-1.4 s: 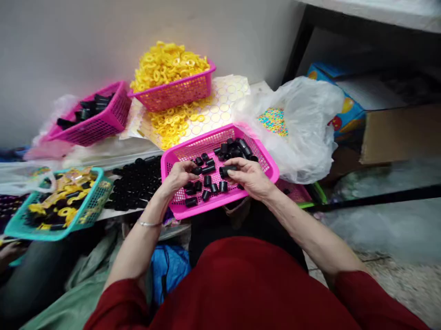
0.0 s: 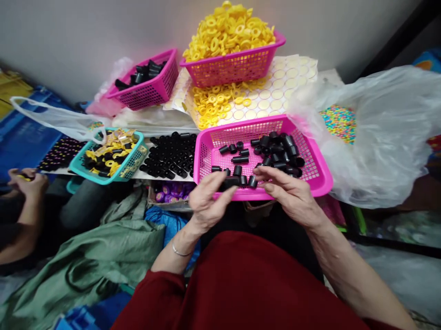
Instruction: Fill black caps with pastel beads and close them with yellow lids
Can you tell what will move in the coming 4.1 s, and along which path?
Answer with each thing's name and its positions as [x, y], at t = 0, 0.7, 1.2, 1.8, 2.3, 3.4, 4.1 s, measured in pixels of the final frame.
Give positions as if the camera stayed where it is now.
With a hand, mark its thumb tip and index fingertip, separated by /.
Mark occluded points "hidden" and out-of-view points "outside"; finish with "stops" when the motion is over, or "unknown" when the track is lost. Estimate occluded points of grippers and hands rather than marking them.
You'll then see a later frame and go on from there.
black plastic cap: [232, 182] [174, 175] hidden hidden hidden hidden hidden
black plastic cap: hidden hidden hidden [315, 170] [312, 169] [327, 169] [313, 155]
small black plastic insert: hidden hidden hidden hidden [251, 147] [270, 139] [290, 146]
left hand: [231, 188]/[226, 175] [181, 174]/[172, 171] [174, 176]/[169, 175] [239, 163]/[241, 160] [253, 155]/[252, 148] [273, 150]/[272, 139] [291, 140]/[290, 137]
right hand: [261, 184]/[255, 170] [256, 174]/[256, 173] [229, 168]/[226, 169] [319, 172]/[316, 165] [313, 173]/[314, 162] [321, 175]/[327, 164] [309, 163]/[312, 150]

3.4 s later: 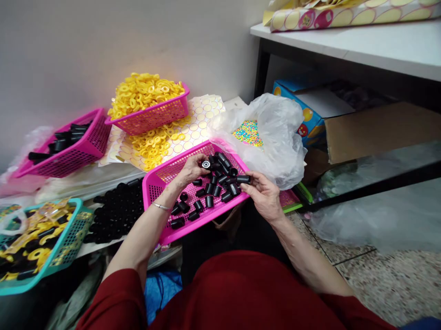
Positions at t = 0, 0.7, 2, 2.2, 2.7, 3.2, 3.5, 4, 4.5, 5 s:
black plastic cap: [243, 179] [229, 172] [210, 197] [193, 222] [141, 235] [145, 227] hidden hidden hidden hidden
small black plastic insert: [206, 165] [215, 169] [204, 200] hidden hidden hidden hidden hidden hidden hidden
black plastic cap: hidden hidden hidden hidden hidden hidden hidden [206, 181] [217, 184] [226, 176]
short black plastic cap: hidden hidden hidden hidden hidden hidden hidden hidden [199, 187] [196, 196]
left hand: [211, 173]/[208, 164] [214, 165]/[213, 163] [219, 200]/[216, 194] [204, 235]/[196, 214] [137, 236]/[138, 237] [141, 226]/[150, 231] [141, 223]/[148, 231] [148, 213]/[143, 209] [195, 182]/[196, 181] [207, 199]/[204, 193]
right hand: [241, 185]/[243, 174] [227, 180]/[229, 168] [215, 209]/[213, 190] [199, 241]/[192, 221] [211, 206]/[207, 200] [216, 186]/[215, 185] [211, 190]/[206, 190] [210, 184]/[206, 183] [209, 194]/[209, 182] [229, 172]/[229, 170]

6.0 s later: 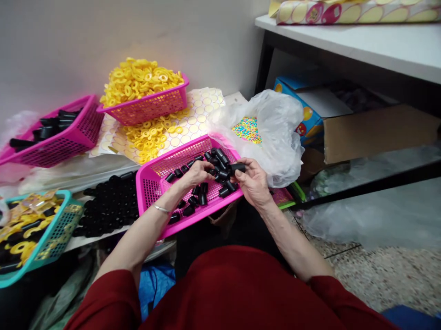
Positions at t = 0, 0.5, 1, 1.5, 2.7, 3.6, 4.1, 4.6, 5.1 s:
pink plastic basket of black caps: [192, 185] [192, 185] [192, 185] [192, 185] [192, 185] [192, 185] [192, 185] [192, 185] [203, 179]
black plastic cap: [238, 168] [230, 179] [227, 183] [132, 229] hidden hidden hidden hidden hidden
small black plastic insert: [212, 171] [217, 186] [217, 185] hidden hidden hidden hidden hidden hidden
black plastic cap: hidden hidden hidden hidden [207, 167] [253, 180] [237, 177] [209, 194] [119, 245]
small black plastic insert: hidden hidden hidden hidden hidden [201, 167] [215, 175] [202, 197] hidden
left hand: [215, 179]/[217, 174] [226, 195]/[222, 182] [224, 193]/[222, 184] [140, 226]/[120, 226] [132, 204]/[125, 200] [197, 169]/[204, 166] [227, 186]/[222, 174] [219, 201]/[216, 186] [130, 237]/[114, 240]
right hand: [235, 172]/[240, 163] [228, 184]/[231, 170] [223, 186]/[225, 176] [217, 195]/[221, 186] [204, 176]/[198, 164] [257, 183]/[253, 174] [238, 185]/[237, 170] [224, 209]/[226, 175] [241, 179]/[244, 179]

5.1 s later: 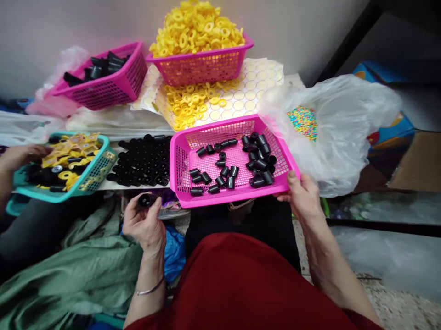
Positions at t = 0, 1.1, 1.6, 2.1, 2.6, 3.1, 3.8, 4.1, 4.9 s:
pink plastic basket of black caps: [234, 160] [276, 127] [279, 131] [265, 140] [269, 141] stops
black plastic cap: [146, 201] [183, 180] [192, 166] [198, 166] [198, 163] [198, 159] stops
black plastic cap: hidden hidden hidden hidden hidden [304, 145] [356, 188] [338, 173] [197, 185]
small black plastic insert: hidden hidden hidden hidden hidden hidden [283, 143] [292, 167] hidden
left hand: [159, 197]/[144, 195] [188, 180]/[181, 174] [197, 168]/[193, 168] [204, 172]/[196, 162] [211, 162]/[198, 153] [236, 150]/[233, 145] [276, 156]/[280, 153] [300, 180]/[297, 165] [205, 185]/[197, 178]
right hand: [283, 172]/[282, 172] [342, 164]/[358, 169] [345, 162]/[358, 162] [322, 171]/[323, 173] [272, 154]/[267, 153] [294, 153]/[294, 138] [340, 191]/[347, 180] [322, 180]/[335, 163] [288, 187]/[296, 173]

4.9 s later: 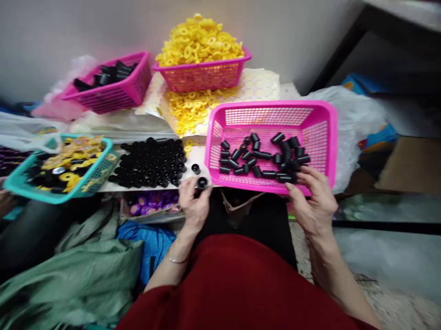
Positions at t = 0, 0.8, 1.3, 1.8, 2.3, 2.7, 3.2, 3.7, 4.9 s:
black plastic cap: [202, 183] hidden hidden hidden [198, 161] [198, 161] [198, 161] [198, 161] hidden
black plastic cap: hidden hidden hidden [267, 142] [293, 159] [282, 168] [278, 169] [265, 176] [196, 160]
small black plastic insert: hidden hidden hidden hidden [246, 150] [261, 170] [260, 171] [258, 176] hidden
left hand: [208, 184]/[201, 178] [203, 167]/[190, 161] [200, 162]/[193, 154] [217, 149]/[224, 147] [248, 158]/[248, 147] [270, 180]/[267, 168] [266, 180]/[261, 168] [266, 182]/[263, 166] [233, 149]/[232, 146]
right hand: [287, 186]/[295, 173] [277, 167]/[276, 166] [243, 153]/[239, 155] [270, 140]/[269, 135] [304, 159]/[297, 153] [285, 171]/[288, 159] [278, 175]/[283, 164] [267, 175]/[267, 168] [265, 160]/[261, 157]

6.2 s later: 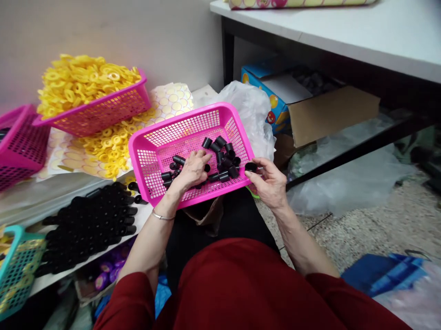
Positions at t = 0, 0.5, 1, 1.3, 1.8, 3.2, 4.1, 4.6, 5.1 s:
black plastic cap: [251, 167] [261, 170] [259, 170] [261, 169] [257, 173] [224, 187] [141, 213] [129, 206] [129, 206]
small black plastic insert: hidden hidden hidden hidden [204, 143] [219, 191] hidden hidden hidden
left hand: [205, 170]/[214, 161] [208, 172]/[214, 168] [192, 167]/[199, 157] [196, 162]/[199, 153] [206, 147]/[205, 145] [232, 198]/[226, 183] [156, 207]/[149, 206] [145, 208]/[134, 206] [169, 176]/[167, 172]
right hand: [246, 172]/[251, 160] [254, 175]/[263, 162] [252, 175]/[261, 163] [254, 175]/[261, 163] [250, 182]/[255, 168] [232, 191]/[232, 175] [214, 176]/[214, 175] [200, 176]/[199, 171] [208, 185]/[206, 173]

